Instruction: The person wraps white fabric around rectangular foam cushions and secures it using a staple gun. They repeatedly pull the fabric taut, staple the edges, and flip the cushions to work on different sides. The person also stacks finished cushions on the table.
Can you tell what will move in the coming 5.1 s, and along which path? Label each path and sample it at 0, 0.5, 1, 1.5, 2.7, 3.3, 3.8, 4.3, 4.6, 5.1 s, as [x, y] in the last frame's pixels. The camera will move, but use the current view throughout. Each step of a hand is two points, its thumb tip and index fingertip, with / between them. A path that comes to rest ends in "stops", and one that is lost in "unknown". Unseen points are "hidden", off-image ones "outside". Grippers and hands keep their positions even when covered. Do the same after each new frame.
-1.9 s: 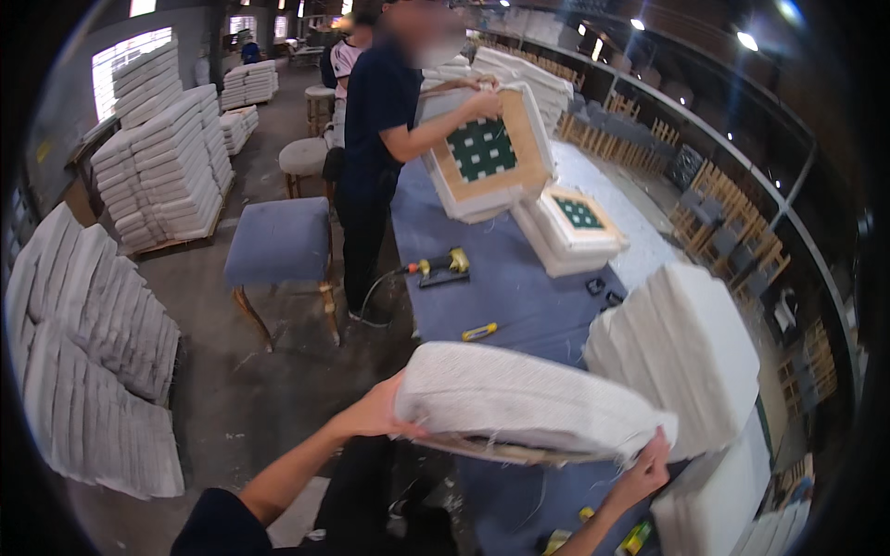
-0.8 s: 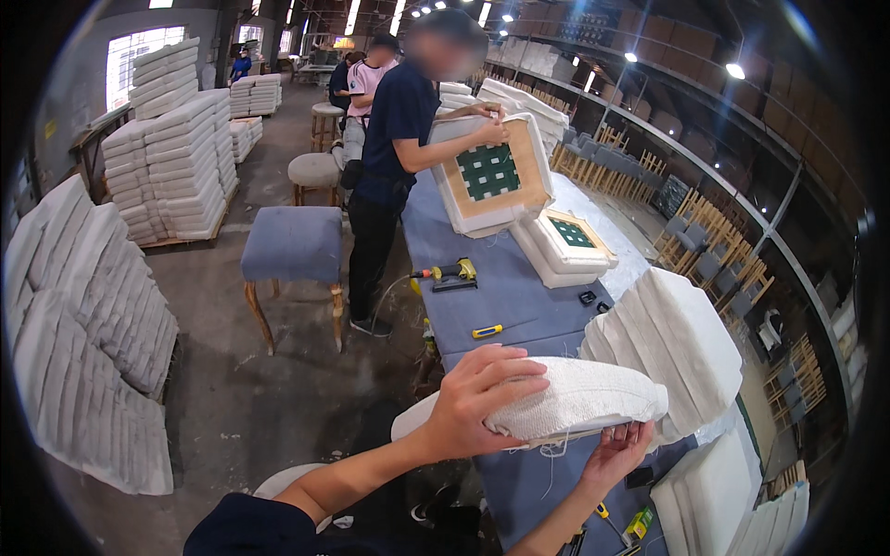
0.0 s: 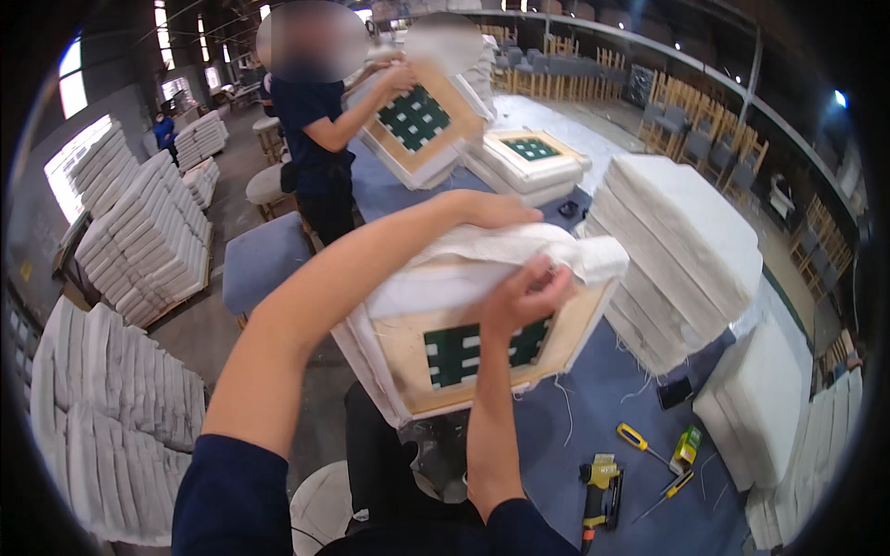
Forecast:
white fabric-covered seat cushion with wooden frame and green webbing: [480, 322] [477, 320] [448, 327] [469, 315] [512, 332] [478, 332] [462, 335] [475, 329] [474, 330] [467, 322]
yellow and black pneumatic staple gun: [601, 493] [601, 493] [601, 493] [601, 493] [603, 486] [589, 408] [592, 337] [576, 341] [560, 349] [521, 380]
left hand: [543, 220]/[524, 234] [526, 245]/[513, 248] [536, 273]/[525, 236] [559, 219]/[537, 219] [527, 247]/[555, 214] [557, 276]/[565, 240] [563, 279]/[574, 236] [534, 279]/[578, 238] [524, 287]/[575, 239] [522, 243]/[504, 256]
right hand: [542, 259]/[548, 264] [525, 282]/[527, 281] [544, 275]/[524, 296] [571, 268]/[550, 287] [595, 489]/[625, 478] [579, 415]/[585, 401] [585, 330]/[582, 324] [547, 338]/[556, 326] [533, 342]/[544, 327] [496, 371]/[504, 363]

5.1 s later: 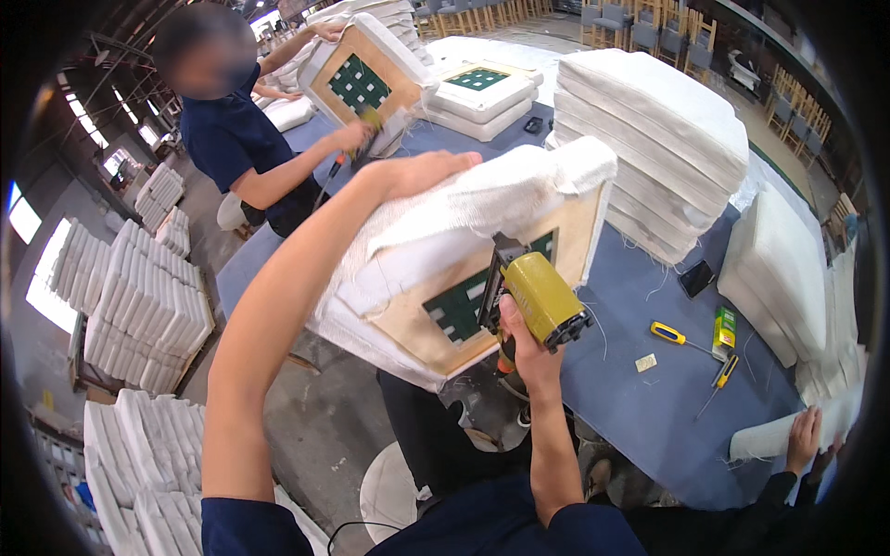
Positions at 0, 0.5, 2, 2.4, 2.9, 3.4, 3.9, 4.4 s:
white fabric-covered seat cushion with wooden frame and green webbing: [459, 261] [459, 271] [450, 288] [449, 274] [443, 272] [428, 288] [424, 281] [445, 280]
yellow and black pneumatic staple gun: [531, 303] [519, 306] [524, 306] [492, 361] [488, 341] [510, 315] [484, 342] [481, 379]
left hand: [487, 162]/[475, 184] [480, 204]/[468, 170] [461, 259]/[515, 168] [465, 201]/[458, 206] [447, 244]/[445, 191] [446, 259]/[473, 181] [421, 291]/[459, 202] [427, 236]/[430, 228]
right hand: [503, 302]/[510, 292] [490, 310]/[492, 298] [496, 321]/[504, 303] [465, 362]/[475, 354] [457, 358]/[464, 344] [483, 324]/[491, 308] [471, 344]/[477, 338] [449, 378]/[455, 375]

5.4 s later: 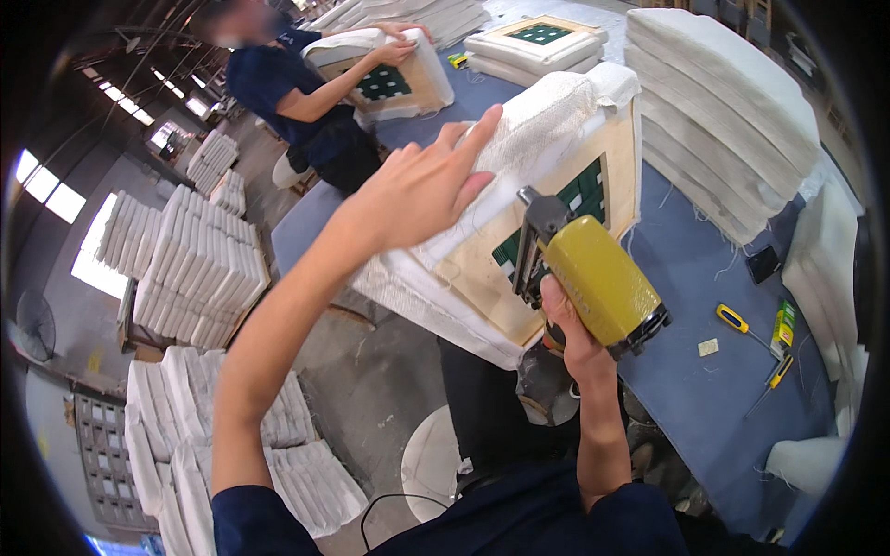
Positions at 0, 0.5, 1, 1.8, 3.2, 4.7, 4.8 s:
white fabric-covered seat cushion with wooden frame and green webbing: [501, 222] [505, 221] [506, 225] [526, 209] [530, 209] [509, 222] [510, 224]
yellow and black pneumatic staple gun: [584, 278] [580, 239] [573, 256] [549, 308] [570, 287] [524, 311] [522, 318]
left hand: [479, 179]/[493, 112] [492, 190]/[499, 120] [486, 204]/[527, 113] [504, 128]/[492, 146] [480, 225]/[524, 123] [423, 253]/[486, 146] [425, 257]/[489, 148]
right hand: [536, 291]/[546, 275] [540, 254]/[545, 231] [537, 279]/[546, 253] [511, 316]/[519, 300] [529, 300]/[538, 276] [488, 335]/[492, 313] [487, 338]/[490, 317]

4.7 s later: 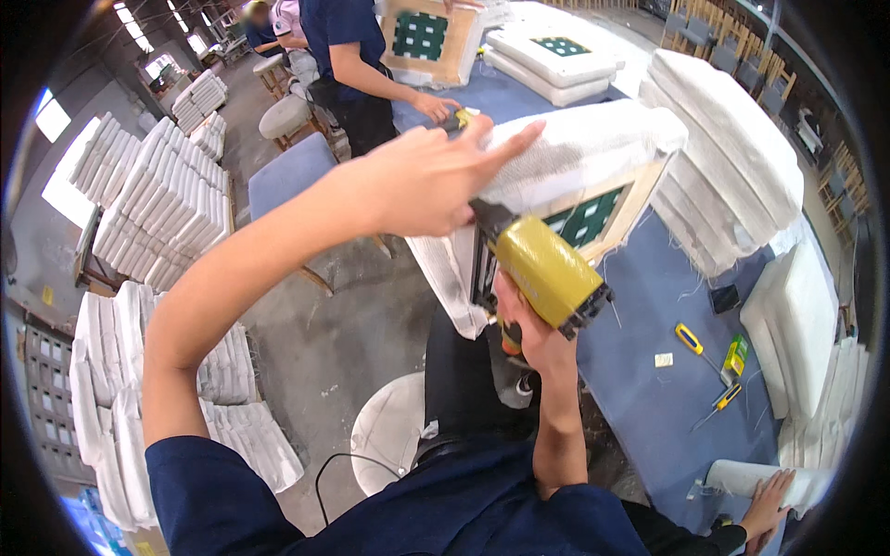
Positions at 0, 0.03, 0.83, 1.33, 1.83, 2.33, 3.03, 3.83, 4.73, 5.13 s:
white fabric-covered seat cushion with wooden frame and green webbing: [542, 195] [542, 196] [560, 168] [667, 150] [671, 184] [628, 188] [552, 181] [642, 206] [651, 159] [645, 149]
yellow and black pneumatic staple gun: [538, 275] [536, 281] [659, 355] stops
left hand: [453, 205]/[540, 126] [453, 210]/[540, 129] [547, 213]/[536, 164] [668, 205]/[675, 157] [696, 249]/[708, 202] [643, 239]/[628, 172] [475, 274]/[433, 240] [553, 282]/[534, 242] [670, 199]/[632, 120] [652, 195]/[608, 117]
right hand: [495, 295]/[499, 277] [494, 298]/[497, 280] [647, 366]/[660, 353] [805, 213]/[799, 198] unknown

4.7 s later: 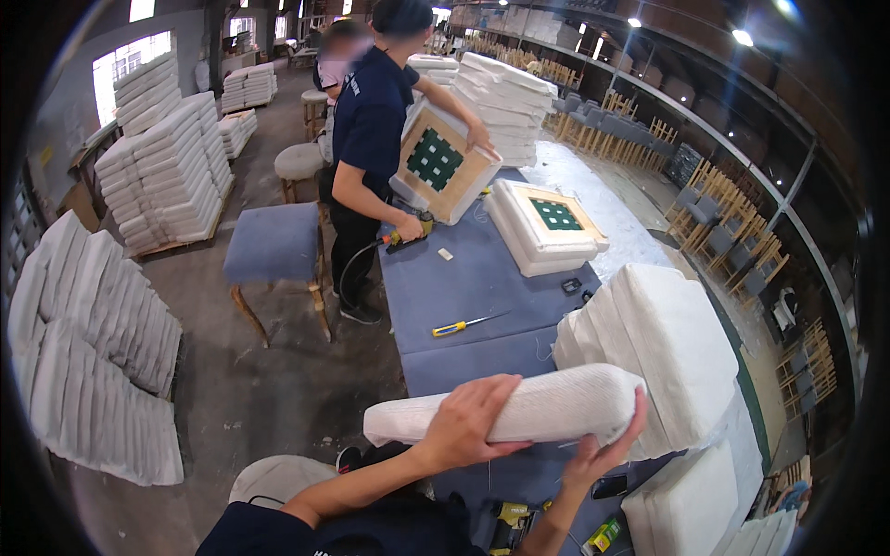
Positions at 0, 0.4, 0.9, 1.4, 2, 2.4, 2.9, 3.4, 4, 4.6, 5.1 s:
white fabric-covered seat cushion with wooden frame and green webbing: [517, 411] [514, 401] [522, 443] [516, 453] [514, 477] [514, 493] [502, 483] [439, 432] [533, 424] [569, 446] [557, 442]
left hand: [522, 442]/[516, 378] [508, 434]/[496, 370] [507, 475]/[514, 416] [510, 515]/[538, 463] [426, 534]/[449, 482] [413, 441]/[416, 444] [409, 425]/[413, 441] [325, 402]/[330, 409] [524, 445]/[542, 408] [474, 477]/[469, 488] [464, 482]/[463, 494]
right hand: [600, 429]/[636, 402] [474, 507]/[473, 505] [512, 508]/[521, 505] [627, 493]/[643, 473] [586, 530]/[582, 489] [599, 536]/[591, 499] [605, 498]/[621, 481] [524, 487]/[524, 472] [493, 509]/[527, 490] [565, 529]/[602, 531] [511, 526]/[558, 535]

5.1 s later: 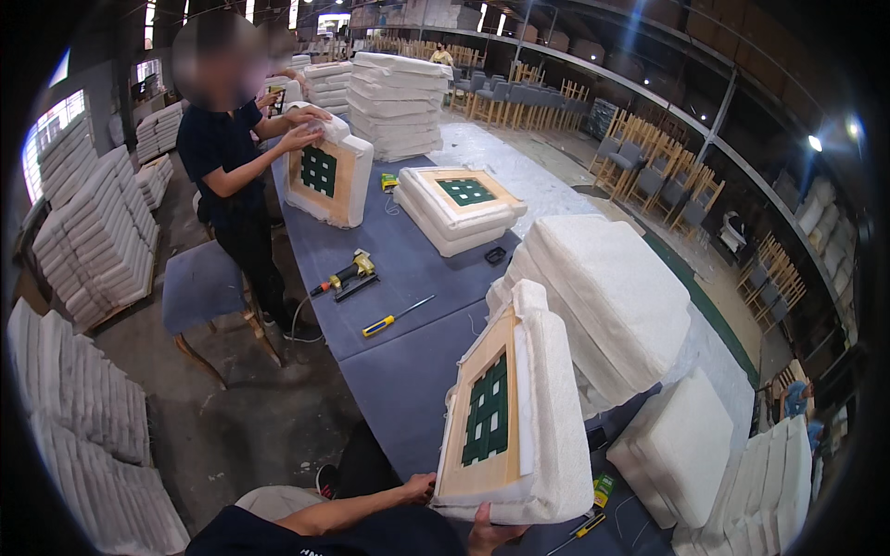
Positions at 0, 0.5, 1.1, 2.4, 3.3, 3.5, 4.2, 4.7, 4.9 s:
white fabric-covered seat cushion with wooden frame and green webbing: [512, 414] [516, 398] [509, 392] [730, 371] [708, 435] [708, 435] [698, 425] stops
left hand: [435, 475]/[439, 487] [439, 474]/[444, 484] [444, 472]/[462, 481] [532, 364]/[544, 352] [407, 437]/[397, 404] [407, 466]/[401, 410] [408, 469]/[402, 413] stops
right hand: [484, 508]/[536, 506] [500, 472]/[550, 462] [486, 470]/[538, 459] [752, 504]/[760, 477] [481, 487]/[472, 487] [509, 479]/[500, 476] [645, 446]/[651, 445] [667, 381]/[657, 382] [676, 378]/[664, 382]

